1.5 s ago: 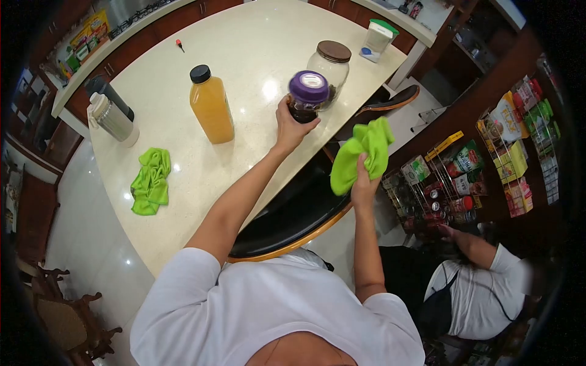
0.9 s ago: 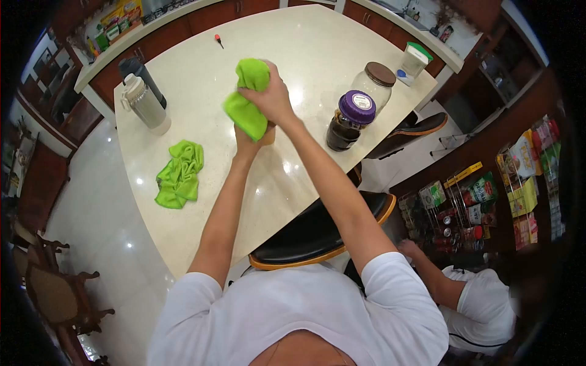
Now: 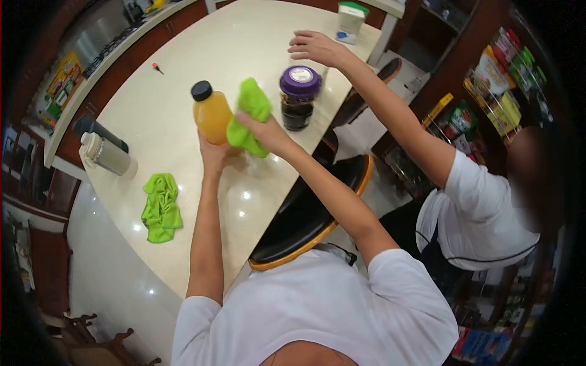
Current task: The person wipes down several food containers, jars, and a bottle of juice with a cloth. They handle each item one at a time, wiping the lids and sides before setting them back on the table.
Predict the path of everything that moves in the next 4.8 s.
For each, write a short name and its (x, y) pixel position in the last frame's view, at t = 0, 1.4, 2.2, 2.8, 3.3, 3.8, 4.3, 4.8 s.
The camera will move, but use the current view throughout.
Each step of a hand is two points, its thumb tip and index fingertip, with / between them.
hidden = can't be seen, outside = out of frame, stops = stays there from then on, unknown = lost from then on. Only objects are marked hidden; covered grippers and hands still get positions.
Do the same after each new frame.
green cleaning cloth: (250, 117) (275, 156) (285, 182) (299, 177) (287, 158) (363, 215) (365, 207) (104, 154)
orange juice bottle: (212, 115) (239, 137) (230, 139) (274, 114) (276, 107) (274, 115) stops
glass jar with brown lid: (312, 61) (312, 61) (312, 61) (312, 61) (312, 61) (316, 55) (248, 56) (89, 149)
left hand: (232, 129)/(210, 114) (239, 165)/(244, 133) (218, 149)/(228, 131) (290, 130)/(248, 111) (269, 131)/(254, 118) (321, 50)/(302, 22) (241, 35)/(221, 18) (67, 144)/(50, 122)
right hand: (238, 109)/(235, 108) (243, 157)/(250, 107) (271, 201)/(271, 173) (295, 155)/(287, 152) (281, 159)/(277, 140) (388, 232)/(394, 195) (375, 235)/(383, 196) (82, 171)/(79, 119)

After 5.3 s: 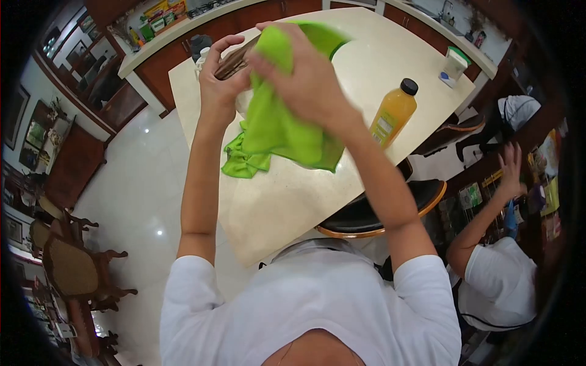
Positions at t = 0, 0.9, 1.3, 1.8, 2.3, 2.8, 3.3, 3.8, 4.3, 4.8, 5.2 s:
green cleaning cloth: (286, 105) (353, 165) (381, 137) (348, 117) (377, 180) (394, 185) (361, 126) (375, 144) (490, 170) (415, 112) (402, 85)
glass jar with brown lid: (249, 78) (321, 77) (320, 94) (335, 124) (364, 120) (370, 130) (369, 112) (373, 94) (400, 105) (401, 112) (380, 109)
left hand: (260, 65)/(241, 35) (276, 135)/(255, 19) (293, 118)/(307, 73) (307, 119)/(330, 109) (339, 138)/(339, 101) (378, 84)/(378, 64) (358, 76)/(339, 61) (360, 65)/(327, 52) (382, 88)/(357, 66) (378, 95)/(354, 83) (358, 97)/(339, 91)
right hand: (253, 61)/(267, 33) (389, 109)/(371, 94) (380, 106)/(364, 89) (319, 133)/(307, 85) (397, 154)/(374, 141) (396, 141)/(381, 137) (337, 146)/(337, 107) (415, 124)/(392, 112) (504, 162)/(492, 151) (396, 112)/(400, 101) (397, 92)/(394, 82)

